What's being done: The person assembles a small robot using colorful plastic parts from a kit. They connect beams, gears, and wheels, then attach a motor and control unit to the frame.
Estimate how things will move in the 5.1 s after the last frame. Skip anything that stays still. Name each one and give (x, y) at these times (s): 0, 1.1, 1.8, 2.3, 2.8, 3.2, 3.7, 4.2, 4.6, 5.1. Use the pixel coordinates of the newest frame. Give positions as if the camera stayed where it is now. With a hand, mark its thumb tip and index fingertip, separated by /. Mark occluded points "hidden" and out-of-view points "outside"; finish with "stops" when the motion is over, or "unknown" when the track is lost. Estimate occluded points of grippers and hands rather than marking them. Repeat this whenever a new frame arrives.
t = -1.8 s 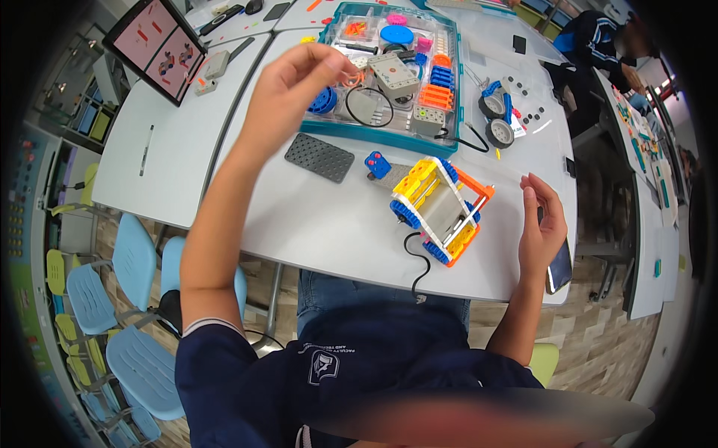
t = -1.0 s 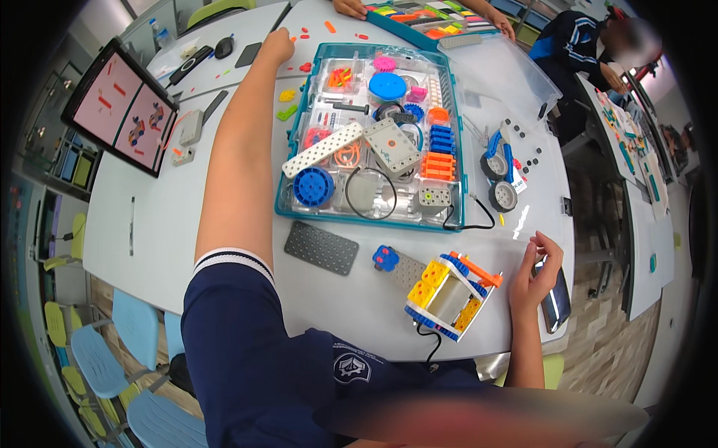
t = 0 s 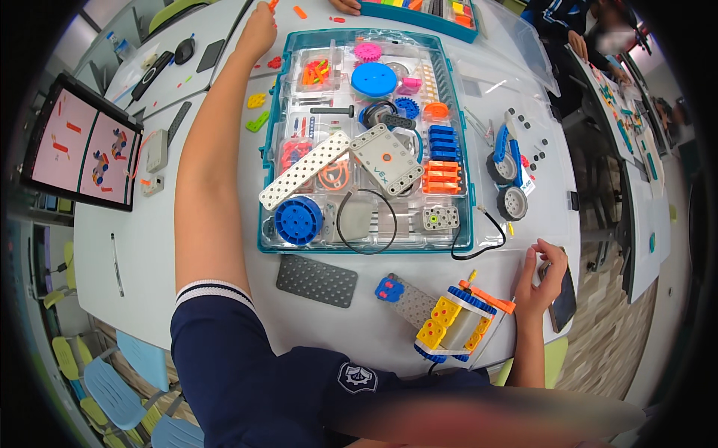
orange plastic beam: (300, 12) hidden hidden (276, 327) (465, 394) (490, 382) (495, 372) (496, 366) (506, 366) (556, 332)
orange plastic beam: (273, 6) (282, 16) (241, 19) (265, 345) (430, 388) (412, 380) (406, 354) (388, 341) (376, 339) (410, 381)
left hand: (269, 19)/(268, 14) (294, 21)/(272, 21) (249, 9)/(253, 14) (283, 323)/(272, 303) (415, 376)/(444, 373) (434, 371)/(437, 354) (409, 362)/(414, 348) (396, 347)/(393, 330) (391, 341)/(387, 336) (451, 364)/(441, 350)
right hand: (532, 251)/(539, 240) (530, 251)/(536, 239) (532, 242)/(538, 232) (554, 254)/(560, 246) (460, 385)/(468, 376) (480, 366)/(483, 358) (487, 350)/(493, 338) (493, 342)/(493, 331) (506, 332)/(510, 320) (544, 290)/(542, 275)

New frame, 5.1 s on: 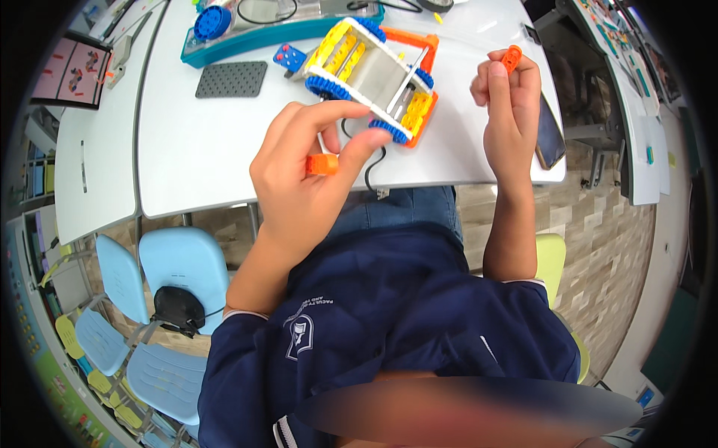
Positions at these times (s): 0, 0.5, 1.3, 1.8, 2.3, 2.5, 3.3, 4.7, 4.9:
gray wheel with rubber tire: (435, 1) (435, 1) (409, 65) (384, 129) (357, 167) (360, 157) (366, 152) stops
orange plastic beam: (510, 58) (453, 80) (456, 85) stops
orange plastic beam: (322, 165) (245, 123) (283, 170) (309, 172) (308, 202) (314, 194) (323, 187) (326, 184) (327, 179)
left hand: (379, 139)/(355, 109) (266, 117)/(272, 112) (340, 140)/(322, 125) (385, 177)/(333, 91) (381, 209)/(320, 132) (382, 198)/(322, 127) (387, 192)/(333, 126) (385, 187)/(337, 124) (384, 180)/(340, 119)
right hand: (496, 65)/(489, 53) (450, 89)/(451, 79) (452, 6)/outside (411, 154)/(410, 129) (393, 177)/(389, 176) (391, 173)/(396, 165) (391, 174)/(412, 153) (391, 174)/(406, 152) (396, 173)/(413, 145)

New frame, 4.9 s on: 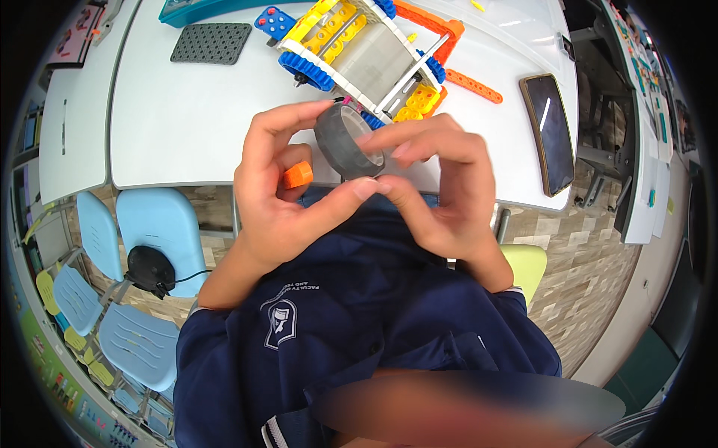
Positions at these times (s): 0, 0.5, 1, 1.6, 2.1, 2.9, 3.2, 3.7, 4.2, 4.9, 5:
robot frame with blue gears: (366, 58) (368, 61) (368, 63) (340, 46) (347, 59) (337, 75) (336, 74) (335, 72) stops
gray wheel with rubber tire: (349, 141) (293, 113) (281, 128) (227, 80) (238, 68) (239, 85) (239, 85) (239, 81) stops
orange plastic beam: (297, 175) (289, 179) (281, 184) (227, 134) (253, 114) stops
orange plastic beam: (426, 17) (426, 17) (441, 36) (404, 85) (362, 131) (344, 145) (344, 146) (347, 142) (347, 139) (351, 137) (353, 137)
left hand: (364, 183)/(323, 103) (271, 123)/(288, 89) (213, 149)/(302, 121) (168, 85)/(257, 86) (196, 71)/(283, 63) (204, 79)/(272, 59) (207, 79)/(271, 58) (206, 75)/(269, 52) unknown
right hand: (380, 176)/(405, 151) (436, 72)/(438, 40) (409, 97)/(402, 54) (440, 66)/(418, 22) (436, 83)/(399, 52) (405, 98)/(389, 73) (409, 100)/(392, 72) (417, 87)/(388, 72) (414, 92)/(389, 65) (423, 87)/(390, 66) (421, 87)/(389, 65)

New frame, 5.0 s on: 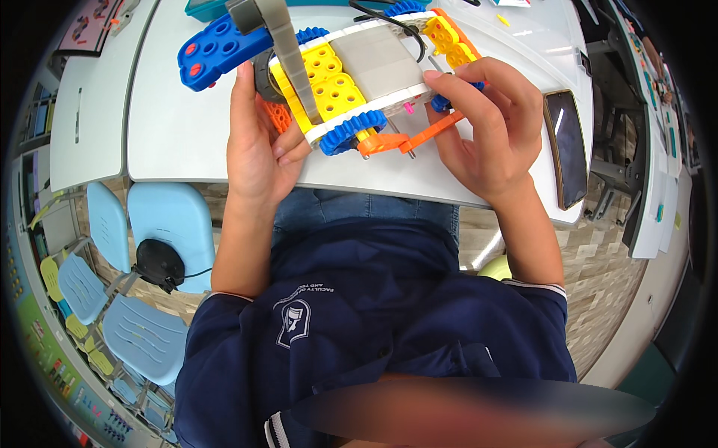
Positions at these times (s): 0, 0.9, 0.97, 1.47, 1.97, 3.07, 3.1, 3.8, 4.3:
robot frame with blue gears: (363, 74) (366, 74) (366, 74) (396, 70) (415, 60) (413, 69) (413, 69) (413, 69) (435, 66)
gray wheel with rubber tire: (266, 77) (268, 81) (269, 82) (292, 84) (249, 99) (312, 129) (310, 130) (365, 110) (363, 112)
orange plastic beam: (277, 115) (279, 120) (279, 120) (292, 122) hidden (288, 113) (286, 113) (353, 120) (388, 120)
orange plastic beam: (384, 143) (388, 144) (388, 143) (413, 103) (424, 71) (421, 48) (421, 48) (421, 48) (410, 82)
thin metal shaft: (401, 137) (401, 137) (401, 137) (401, 137) (401, 137) (428, 186) (431, 184) (450, 135) (450, 135)
left hand: (230, 75)/(299, 56) (230, 81)/(293, 64) (230, 80)/(293, 64) (254, 68)/(321, 73) (207, 68)/(286, 81) (321, 111)/(341, 107) (319, 112)/(339, 107) (384, 78)/(404, 51) (408, 100)/(414, 74)
right hand: (448, 97)/(422, 75) (444, 92)/(425, 75) (437, 92)/(425, 74) (448, 89)/(454, 44) (457, 61)/(465, 28) (420, 137)/(443, 132) (425, 135)/(447, 131) (492, 104)/(495, 80) (469, 91)/(491, 76)

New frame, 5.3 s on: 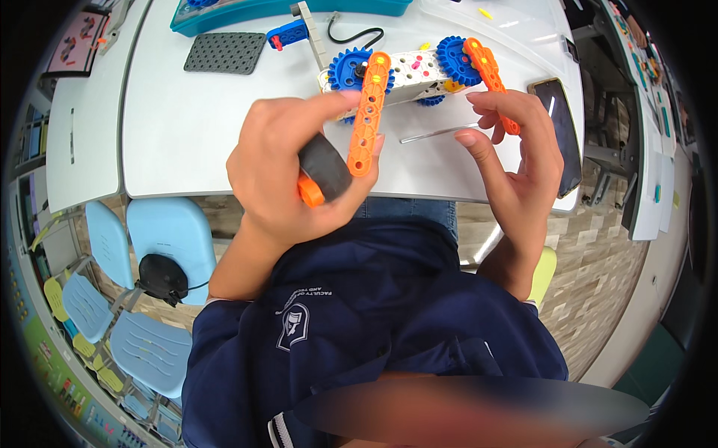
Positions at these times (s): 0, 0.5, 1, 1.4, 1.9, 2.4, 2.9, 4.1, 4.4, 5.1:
robot frame with blue gears: (404, 74) (409, 78) (409, 86) (409, 84) (418, 85) (414, 74) (397, 68) (379, 86) (421, 89) (409, 97)
gray wheel with rubber tire: (324, 166) (325, 166) (323, 131) (325, 130) (328, 118) (327, 107) (326, 97) (340, 115) (339, 114) (335, 126)
orange plastic beam: (310, 190) (311, 188) (307, 138) (311, 136) (315, 127) (311, 112) (311, 99) (331, 126) (327, 125) (323, 137)
orange plastic beam: (369, 114) (409, 100) (408, 116) (404, 119) (392, 88) (386, 69) (376, 51) (400, 70) (533, 24) (468, 67)
left hand: (361, 142)/(356, 93) (364, 136)/(353, 93) (382, 123)/(353, 62) (375, 124)/(356, 64) (377, 114)/(360, 58) (378, 100)/(353, 51) (378, 91)/(350, 46) (391, 109)/(365, 57) (388, 108)/(360, 56) (380, 118)/(353, 67)
right hand: (454, 131)/(472, 98) (451, 138)/(468, 109) (430, 187)/(452, 131) (387, 185)/(412, 95) (403, 135)/(401, 83) (413, 116)/(391, 65) (409, 97)/(374, 44) (403, 85)/(369, 50) (509, 26)/outside (476, 56)/(469, 39)

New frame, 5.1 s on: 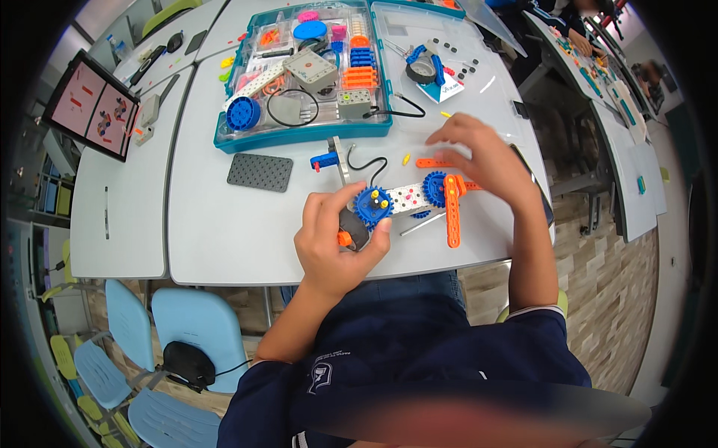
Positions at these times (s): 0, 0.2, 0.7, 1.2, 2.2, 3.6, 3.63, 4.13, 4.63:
robot frame with blue gears: (402, 198) (405, 197) (406, 198) (404, 198) (391, 200) (393, 207) (395, 207) (403, 211) (388, 213)
gray wheel with rubber tire: (352, 230) (355, 228) (355, 227) (355, 225) (335, 235) (350, 240) (352, 240) (363, 249) (371, 251)
orange plastic beam: (472, 186) (472, 186) (472, 186) (472, 186) (472, 186) (471, 91) (466, 72) hidden hidden
orange plastic beam: (344, 239) (346, 238) (348, 236) (347, 232) (323, 243) (343, 250) (345, 250) (357, 262) (363, 265)
orange plastic beam: (438, 164) (438, 164) (438, 164) (438, 164) (438, 164) (473, 91) (468, 72) hidden hidden
blue-handled pliers: (426, 62) (426, 62) (426, 66) (430, 67) (486, 151) (499, 96) (496, 75) outside outside
left hand: (383, 220)/(360, 185) (384, 220)/(363, 184) (388, 218)/(365, 185) (387, 217)/(363, 183) (369, 222)/(347, 189) (383, 230)/(355, 194) (383, 232)/(356, 195) (391, 245)/(365, 203) (396, 250)/(370, 202)
right hand: (445, 151)/(438, 138) (453, 70)/(441, 60) (446, 68)/(413, 51) (432, 62)/(424, 50) (480, 157)/(469, 127) (496, 108)/(495, 90) (489, 86)/(489, 66) outside (347, 2)/outside

